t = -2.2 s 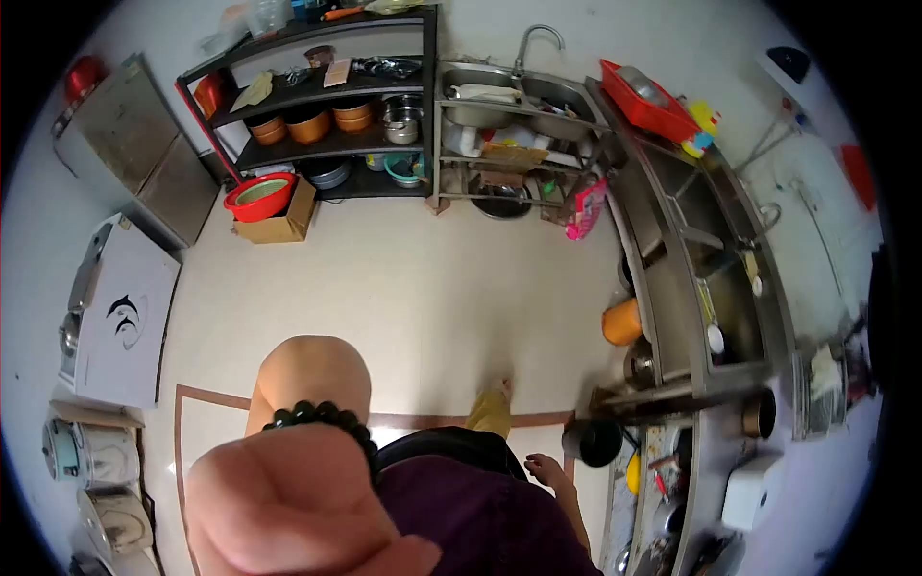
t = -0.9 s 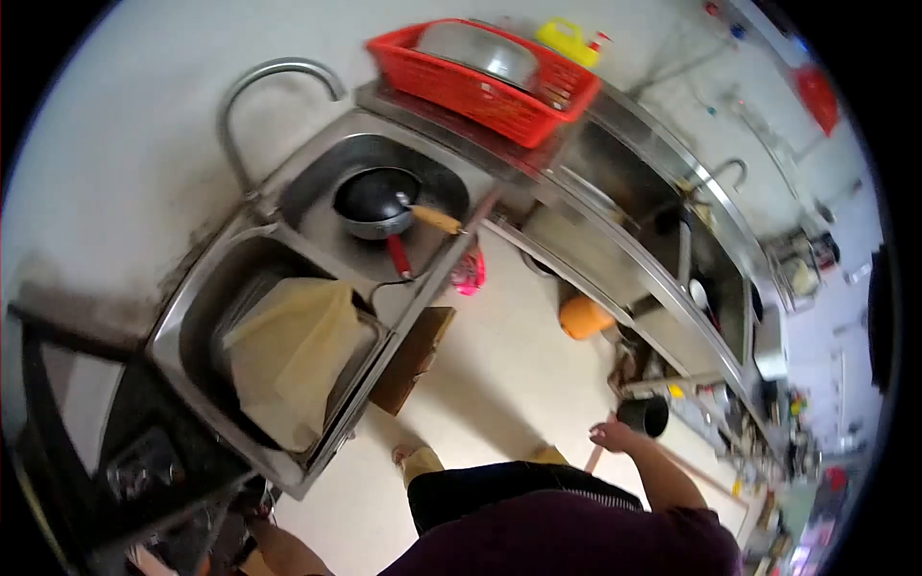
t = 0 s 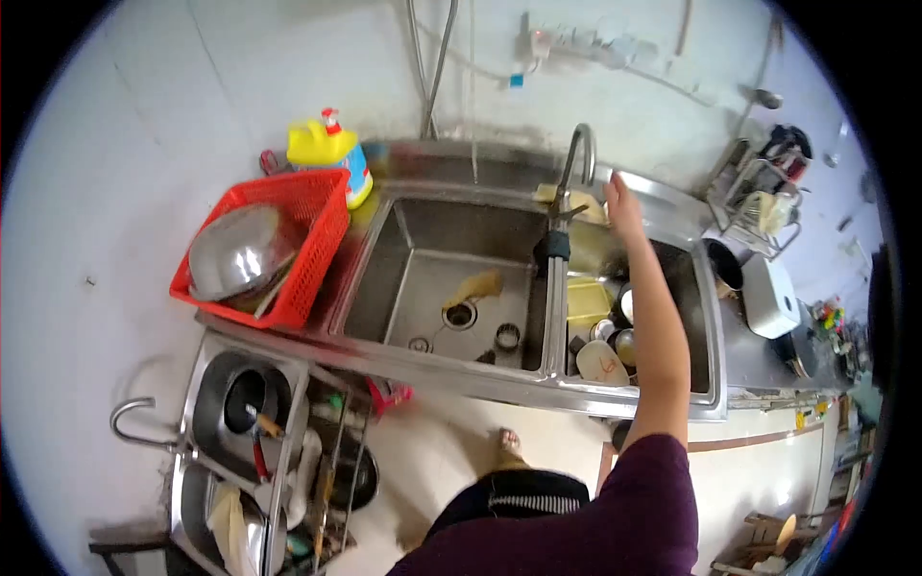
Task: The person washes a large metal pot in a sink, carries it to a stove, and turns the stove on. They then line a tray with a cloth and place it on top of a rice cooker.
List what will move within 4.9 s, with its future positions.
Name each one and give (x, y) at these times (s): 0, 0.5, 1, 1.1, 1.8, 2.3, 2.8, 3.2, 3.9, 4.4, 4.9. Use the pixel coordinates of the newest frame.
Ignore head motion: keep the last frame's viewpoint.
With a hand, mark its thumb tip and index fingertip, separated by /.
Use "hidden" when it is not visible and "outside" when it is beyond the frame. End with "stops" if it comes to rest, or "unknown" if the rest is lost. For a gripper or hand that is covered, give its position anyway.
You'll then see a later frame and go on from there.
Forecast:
large steel pot with two handles: hidden (323, 482) (471, 248) (476, 253) (465, 274) (474, 274) (526, 242) (579, 247) (576, 276) (571, 265) (575, 241)
gooseneck swivel faucet: (578, 147) (578, 147) (567, 131) (564, 134) (564, 134) (564, 134) (568, 134) (584, 136) stops
yellow dishcloth: (477, 287) (477, 287) (477, 287) (477, 287) (477, 287) (477, 287) (477, 287) (477, 287) (477, 287) (498, 216) (638, 151)
left hand: (311, 538)/(313, 537) (326, 575)/(331, 570) (420, 281)/(419, 289) (433, 283)/(431, 290) (431, 304)/(428, 313) (432, 308)/(431, 314) (465, 253)/(454, 258) (532, 255)/(525, 263) (462, 254)/(454, 261) (482, 223)/(479, 221) (628, 127)/(627, 124)
right hand: (605, 183)/(614, 172) (584, 184)/(592, 186) (546, 203)/(553, 200) (553, 210)/(557, 207) (519, 303)/(521, 298) (527, 334)/(527, 330) (528, 138)/(531, 147) (606, 172)/(601, 173) (637, 261)/(641, 261) (638, 263)/(642, 260) (636, 255)/(639, 250)

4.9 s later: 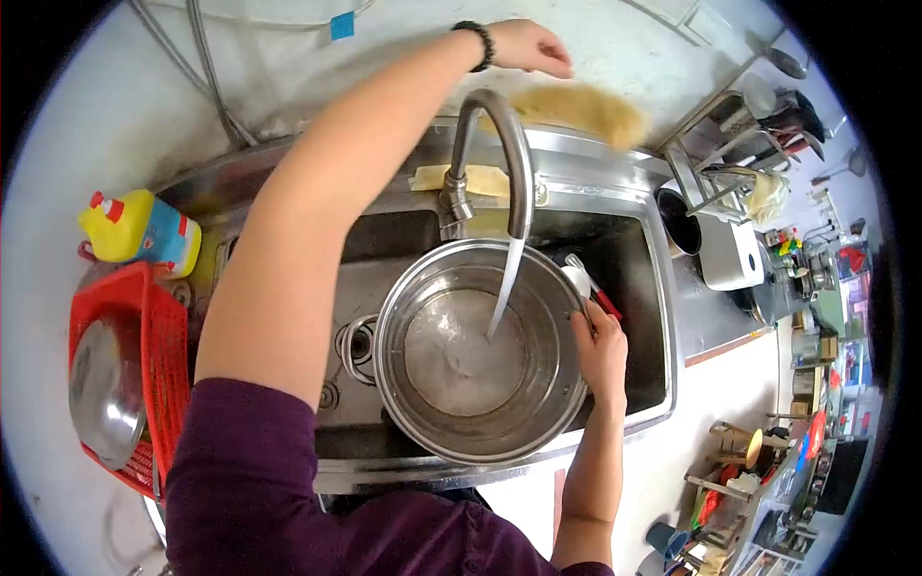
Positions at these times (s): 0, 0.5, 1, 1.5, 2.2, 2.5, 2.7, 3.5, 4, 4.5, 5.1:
large steel pot with two handles: (478, 351) (497, 350) (520, 356) (491, 348) (498, 358) (507, 362) (506, 366) (473, 359) (502, 349) (508, 355) (496, 367)
yellow dishcloth: (581, 111) hidden hidden hidden hidden hidden hidden (566, 319) (566, 319) (566, 319) hidden
left hand: (569, 78)/(563, 67) (311, 320)/(307, 317) (324, 395)/(319, 373) (339, 309)/(332, 299) (414, 308)/(399, 310) (424, 309)/(405, 309) (411, 311)/(393, 312) (369, 317)/(352, 312) (403, 326)/(361, 315) (406, 329)/(363, 316) (396, 336)/(379, 331)
right hand: (581, 316)/(584, 299) (577, 311)/(586, 297) (583, 311)/(591, 303) (579, 313)/(586, 299) (584, 328)/(583, 321) (595, 339)/(599, 341) (593, 340)/(597, 340) (565, 321)/(564, 325) (577, 318)/(574, 319) (581, 318)/(579, 320) (582, 314)/(580, 309)

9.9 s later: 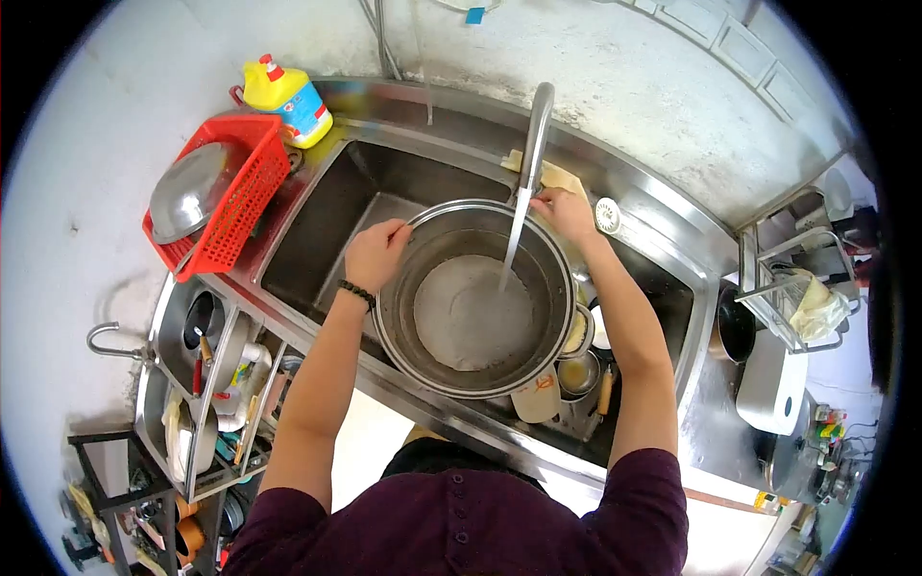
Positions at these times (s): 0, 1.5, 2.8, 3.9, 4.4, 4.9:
large steel pot with two handles: (474, 300) (680, 479) (775, 571) (839, 458) (832, 450) (830, 450)
left hand: (407, 229)/(404, 227) (687, 434)/(688, 402) (805, 548)/(802, 545) (851, 440)/(847, 442) (845, 435)/(841, 437) (844, 433)/(840, 432)
right hand: (533, 202)/(543, 200) (698, 527)/(701, 505) unknown

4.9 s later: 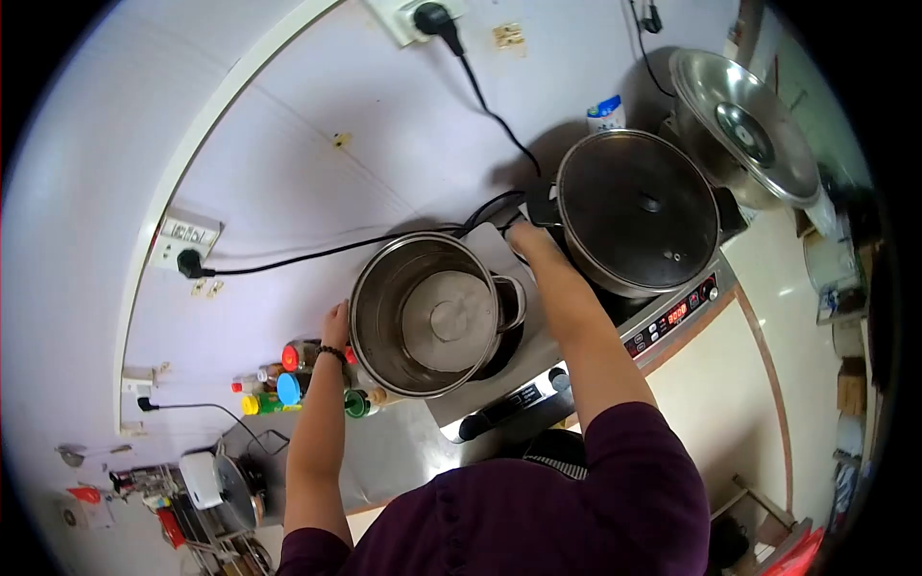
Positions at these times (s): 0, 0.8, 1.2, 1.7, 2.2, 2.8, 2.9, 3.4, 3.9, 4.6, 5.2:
large steel pot with two handles: (428, 314) (408, 333) (408, 333) (408, 333) (408, 333) (408, 333) (408, 333) (408, 333) (408, 333) (409, 337) (420, 338)
beige squeeze bottle: (379, 396) (388, 396) (368, 415) (357, 415) stops
translucent white squeeze bottle: hidden hidden (364, 389) (364, 389) (364, 389) (367, 381) (367, 378) (343, 380) (344, 370) (327, 382) (327, 382)
left hand: (342, 300)/(352, 305) (389, 408)/(378, 391) (363, 424)/(356, 417) (344, 418)/(343, 416) (351, 418)/(344, 410) (384, 386)/(398, 392) (382, 389)/(391, 394) (310, 367)/(313, 365) (291, 358)/(299, 350) (314, 392)/(327, 379) (333, 430)/(340, 405)
right hand: (512, 238)/(512, 240) (513, 295)/(519, 285) (495, 301)/(502, 289) (340, 224)/(345, 210) (204, 234)/(220, 202) (458, 463)/(461, 456) (473, 456)/(476, 449) (464, 466)/(468, 456) (461, 471)/(459, 456) (436, 463)/(426, 454) (434, 460)/(430, 445)

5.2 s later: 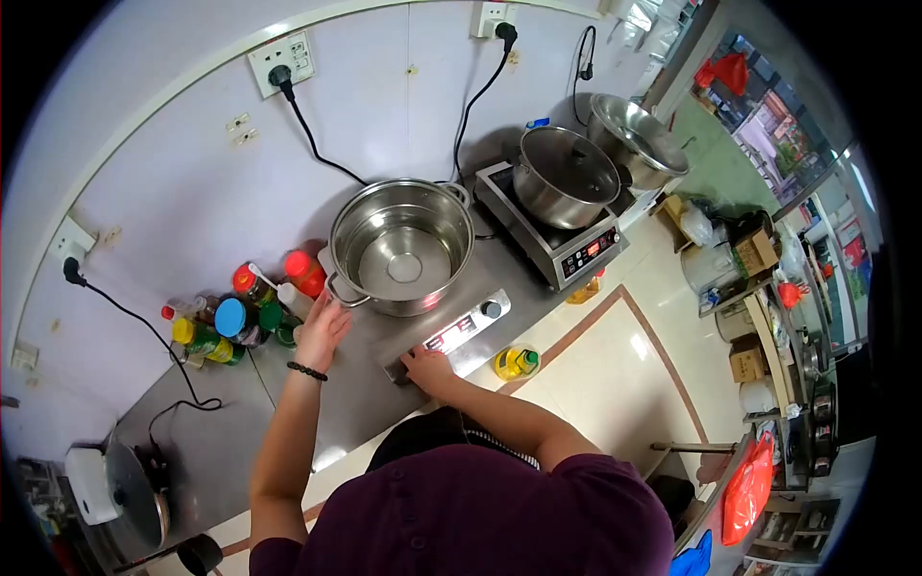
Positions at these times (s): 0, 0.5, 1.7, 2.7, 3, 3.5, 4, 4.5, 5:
glass pot lid with black knob: hidden hidden hidden hidden hidden (497, 360) (398, 242) (321, 322) hidden
left hand: (332, 301)/(329, 291) (238, 441)/(239, 437) outside (389, 510)/(388, 512) (407, 548)/(404, 551) (383, 529)/(382, 530) (389, 563)/(386, 565) outside outside
right hand: (408, 378)/(404, 360) (432, 419)/(421, 395) (554, 466)/(551, 454) (436, 381)/(440, 376) (446, 380)/(449, 375) (510, 334)/(510, 313) (388, 226)/(395, 206) (270, 400)/(263, 383) outside

